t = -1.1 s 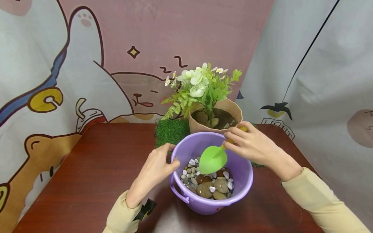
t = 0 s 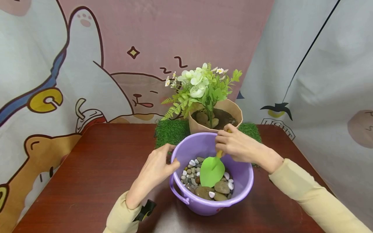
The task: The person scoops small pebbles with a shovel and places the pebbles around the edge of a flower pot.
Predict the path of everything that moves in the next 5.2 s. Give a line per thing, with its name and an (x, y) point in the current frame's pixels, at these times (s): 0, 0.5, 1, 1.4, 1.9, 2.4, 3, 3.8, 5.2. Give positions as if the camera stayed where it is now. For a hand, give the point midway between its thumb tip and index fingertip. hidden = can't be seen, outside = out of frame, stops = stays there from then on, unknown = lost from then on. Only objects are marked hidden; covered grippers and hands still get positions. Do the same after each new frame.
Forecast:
green toy shovel with yellow handle: (214, 166) (208, 175) (208, 174) (209, 171) (210, 164) (213, 157) (219, 147) (238, 128) (240, 118)
large glossy olive-brown stone: (204, 192) (201, 193) (201, 193) (201, 191) (201, 184) (199, 173) (204, 158) (218, 132) (220, 121)
right hand: (223, 153) (217, 165) (216, 163) (218, 159) (222, 153) (226, 147) (236, 138) (256, 124) (259, 114)

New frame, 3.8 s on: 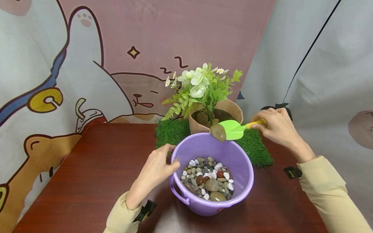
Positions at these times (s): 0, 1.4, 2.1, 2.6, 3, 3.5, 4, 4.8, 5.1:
green toy shovel with yellow handle: (238, 129) (240, 118) (240, 118) (236, 125) (225, 143) (221, 156) (214, 163) (209, 171) (209, 171)
large glossy olive-brown stone: (218, 132) (220, 121) hidden hidden hidden hidden hidden hidden hidden
right hand: (256, 125) (259, 114) (262, 113) (260, 119) (246, 132) (234, 143) (224, 149) (224, 157) (223, 158)

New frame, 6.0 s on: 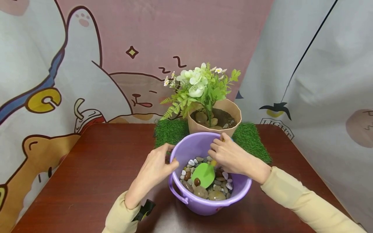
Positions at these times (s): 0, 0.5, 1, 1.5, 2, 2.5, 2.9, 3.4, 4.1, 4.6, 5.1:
green toy shovel with yellow handle: (207, 172) (204, 173) (204, 172) (204, 170) (207, 167) (209, 163) (211, 159) (219, 147) (238, 127) (243, 120) (241, 115)
grey-brown stone with a few small pebbles: (188, 187) (188, 184) (189, 183) (190, 183) (193, 182) (195, 175) (197, 169) (205, 154) (219, 127) (225, 116) (222, 111)
right hand: (222, 160) (217, 164) (216, 163) (216, 161) (219, 157) (222, 154) (225, 151) (236, 143) (256, 126) (261, 120) (257, 116)

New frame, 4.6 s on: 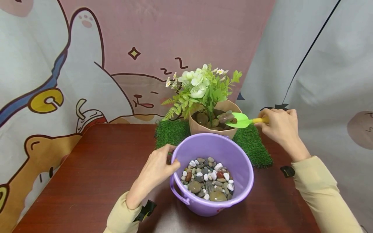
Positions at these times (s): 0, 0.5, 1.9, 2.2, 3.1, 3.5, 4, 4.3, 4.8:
green toy shovel with yellow handle: (245, 121) (242, 116) (229, 115) (230, 114) (239, 118) (238, 125) (226, 142) (220, 148) (212, 151)
right hand: (262, 121) (259, 117) (245, 119) (246, 119) (262, 119) (262, 123) (245, 137) (236, 145) (225, 149)

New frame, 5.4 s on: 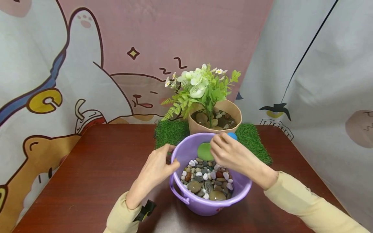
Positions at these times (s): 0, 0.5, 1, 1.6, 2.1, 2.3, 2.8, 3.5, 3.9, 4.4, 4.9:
green toy shovel with yellow handle: (208, 150) (206, 152) (205, 154) (205, 154) (211, 158) (211, 158) (212, 165) (209, 170) (205, 172) stops
right hand: (221, 145) (219, 147) (218, 147) (215, 146) (223, 148) (225, 148) (224, 155) (222, 164) (217, 165) stops

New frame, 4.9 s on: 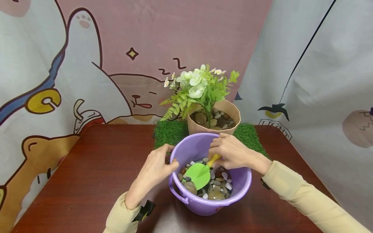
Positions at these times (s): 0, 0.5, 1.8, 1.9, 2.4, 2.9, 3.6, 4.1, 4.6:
green toy shovel with yellow handle: (203, 171) (205, 170) (212, 164) (214, 161) (224, 146) (238, 132) (243, 117) (242, 112) (244, 111)
scoop of small grey pebbles: (187, 181) (189, 183) (192, 174) (193, 170) (202, 149) (216, 127) (225, 114) hidden hidden
right hand: (216, 164) (218, 162) (227, 157) (230, 156) (242, 144) (256, 132) (259, 118) (260, 113) (264, 113)

